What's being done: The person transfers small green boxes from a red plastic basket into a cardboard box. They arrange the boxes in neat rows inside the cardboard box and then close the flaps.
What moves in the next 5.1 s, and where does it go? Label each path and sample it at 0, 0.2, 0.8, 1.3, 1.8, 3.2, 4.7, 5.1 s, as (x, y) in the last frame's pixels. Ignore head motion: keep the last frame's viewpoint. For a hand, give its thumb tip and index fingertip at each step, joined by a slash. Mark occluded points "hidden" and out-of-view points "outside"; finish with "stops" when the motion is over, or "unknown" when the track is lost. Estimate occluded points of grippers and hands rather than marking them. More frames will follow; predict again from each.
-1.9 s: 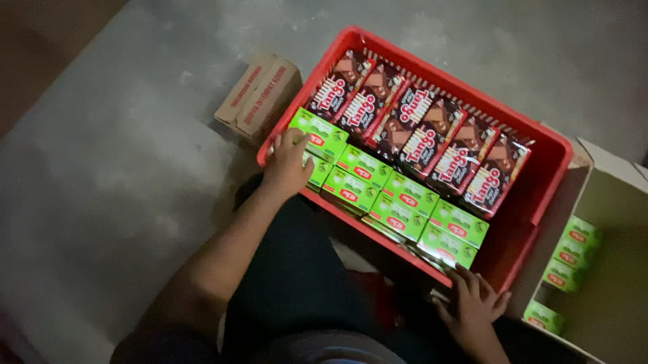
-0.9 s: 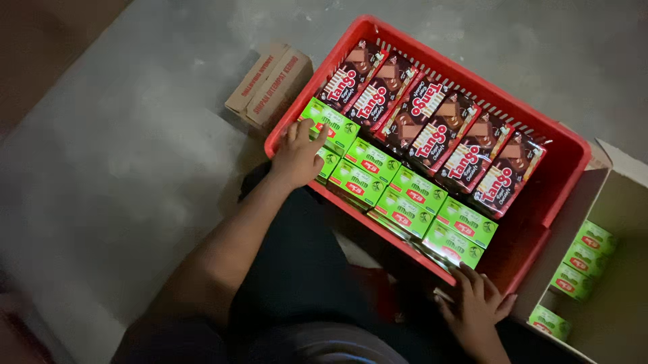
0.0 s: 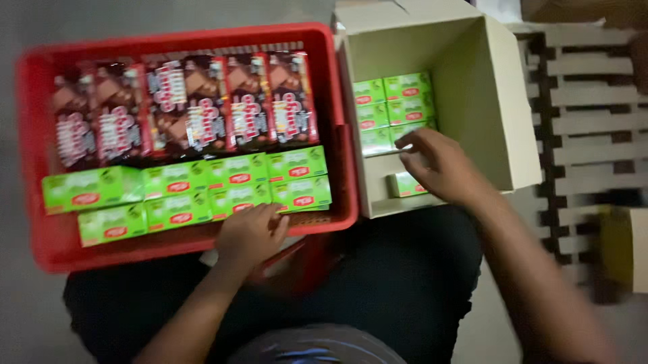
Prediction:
small green tea box: (407, 184) (407, 184) (413, 184) (386, 173) (419, 157) (107, 220) (115, 208) (85, 221)
left hand: (287, 219)/(281, 208) (290, 218)/(278, 212) (287, 220)/(277, 217) (288, 218)/(279, 217) (294, 217)/(280, 219) (85, 256)/(50, 222) (130, 222)/(83, 189) (106, 235)/(87, 218)
right hand: (400, 158)/(398, 146) (420, 173)/(406, 162) (396, 165)/(400, 173) (395, 188)/(388, 163) (446, 178)/(436, 134) (320, 245)/(310, 205) (316, 248)/(306, 209) (313, 250)/(301, 212)

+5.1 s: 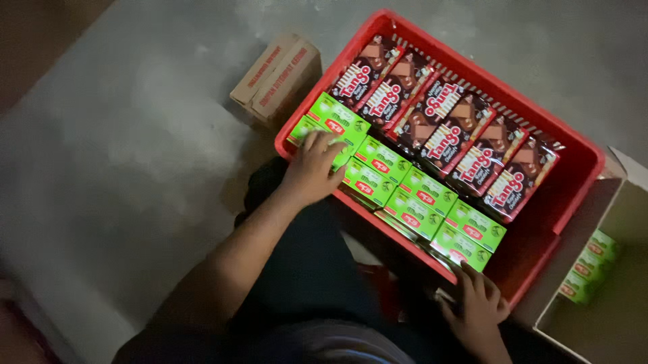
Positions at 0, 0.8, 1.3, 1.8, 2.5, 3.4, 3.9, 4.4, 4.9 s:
small green tea box: (574, 289) (574, 289) (558, 280) (562, 282) (566, 280) (598, 287) outside (476, 280) (417, 160)
left hand: (345, 167)/(346, 146) (441, 244)/(440, 238) (439, 239)/(438, 229) (438, 242)/(440, 231) (437, 239)/(437, 232) (439, 240)/(439, 233) (451, 248)/(452, 240) (435, 274)/(480, 261) (383, 164)/(416, 148)
right hand: (437, 300)/(452, 265) (634, 313)/(634, 309) (538, 287)/(578, 279) (551, 297)/(573, 274) (538, 282)/(582, 283) (593, 303)/(622, 285) outside (474, 312)/(508, 275) (432, 306)/(465, 266)

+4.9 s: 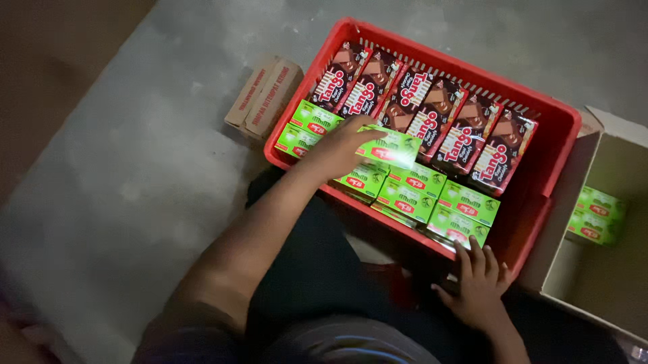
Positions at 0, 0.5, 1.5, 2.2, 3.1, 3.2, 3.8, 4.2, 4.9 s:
small green tea box: (386, 148) (370, 149) (374, 143) stops
small green tea box: (539, 227) (539, 227) (539, 227) (539, 227) (544, 224) (558, 226) (617, 261) (481, 262) (370, 173)
left hand: (356, 156)/(383, 136) (352, 161)/(369, 135) (412, 224)/(417, 222) (437, 217)/(425, 225) (431, 214)/(420, 220) (428, 214)/(419, 217) (437, 226)/(434, 218) (451, 285)/(480, 221) (352, 186)/(373, 158)
right hand: (433, 290)/(457, 245) (435, 289)/(454, 247) (438, 282)/(450, 246) (585, 250)/(589, 235) (568, 248)/(569, 227) (591, 250)/(579, 221) (627, 308)/outside (485, 301)/(509, 257) (446, 293)/(464, 249)

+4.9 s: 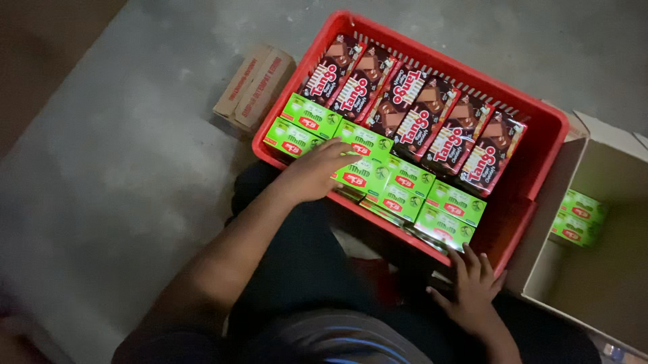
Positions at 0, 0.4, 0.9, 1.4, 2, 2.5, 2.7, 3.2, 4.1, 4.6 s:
small green tea box: (357, 173) (350, 169) (350, 168) stops
small green tea box: (574, 230) (574, 230) (574, 230) (574, 230) (574, 230) (574, 230) (574, 230) (560, 230) (636, 217) (611, 269)
left hand: (338, 186)/(360, 158) (348, 179)/(360, 146) (376, 195)/(382, 155) (375, 197)/(379, 155) (425, 243)/(424, 239) (454, 235)/(442, 239) (449, 229)/(433, 235) (431, 231)/(418, 228) (447, 231)/(428, 232) (443, 239)/(444, 227)
right hand: (428, 293)/(448, 250) (427, 293)/(448, 252) (428, 291)/(448, 253) (428, 290)/(447, 251) (452, 289)/(455, 262) (636, 262)/outside (596, 233)/(615, 209) (530, 242)/(575, 229) (630, 242)/outside (605, 306)/outside

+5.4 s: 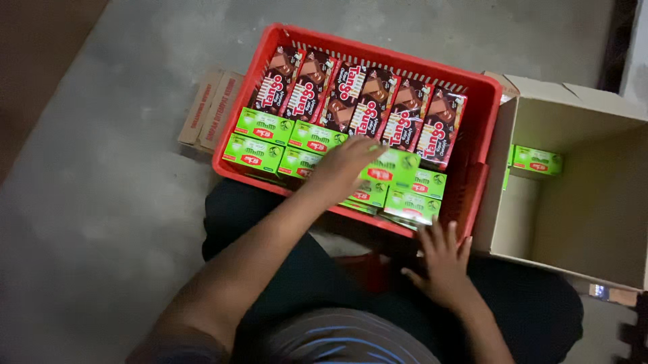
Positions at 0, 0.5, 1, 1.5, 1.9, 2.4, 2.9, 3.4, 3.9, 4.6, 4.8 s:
small green tea box: (386, 166) (370, 160) stops
small green tea box: (505, 179) (505, 179) (505, 179) (505, 179) (505, 179) (505, 179) (484, 174) (483, 181) (564, 163) (414, 217) (385, 198)
left hand: (366, 184)/(386, 145) (356, 174)/(376, 147) (359, 174)/(375, 145) (360, 178)/(373, 143) (381, 217)/(380, 218) (402, 216)/(386, 221) (386, 217)/(380, 216) (371, 226)/(367, 218) (393, 217)/(381, 217) (394, 233)/(417, 192) (371, 214)/(387, 179)
right hand: (403, 272)/(419, 225) (403, 270)/(415, 226) (402, 271)/(414, 226) (402, 271)/(413, 227) (417, 258)/(414, 236) (551, 190)/(547, 188) (497, 202)/(514, 174) (505, 199)/(510, 184) (572, 184)/(604, 161) (423, 244)/(444, 204) (414, 237)/(437, 193)

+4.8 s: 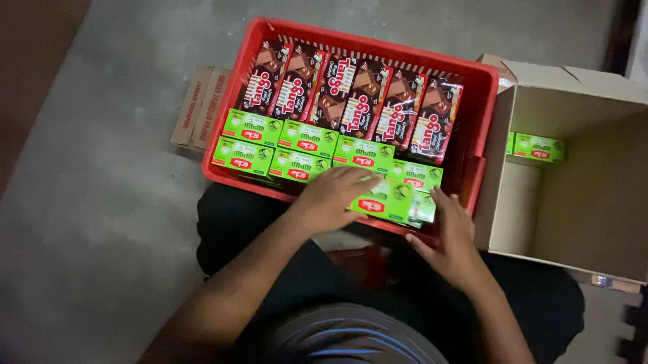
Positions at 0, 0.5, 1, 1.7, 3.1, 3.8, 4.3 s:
small green tea box: (379, 199) (357, 183) (356, 183) (356, 183) hidden (351, 180) (351, 180)
small green tea box: (538, 148) (538, 148) (538, 148) (538, 148) (529, 146) (532, 164) (605, 131)
left hand: (364, 217)/(379, 181) (354, 202)/(366, 178) (377, 190)/(383, 162) (369, 188)/(378, 164) (438, 222)/(430, 219) (400, 231)/(395, 230) (437, 224)/(427, 226)
right hand: (409, 238)/(431, 193) (404, 257)/(414, 212) (405, 256)/(410, 217) (407, 256)/(410, 225) (532, 160)/(533, 154) (544, 169)/(537, 158) (592, 157)/(618, 129)

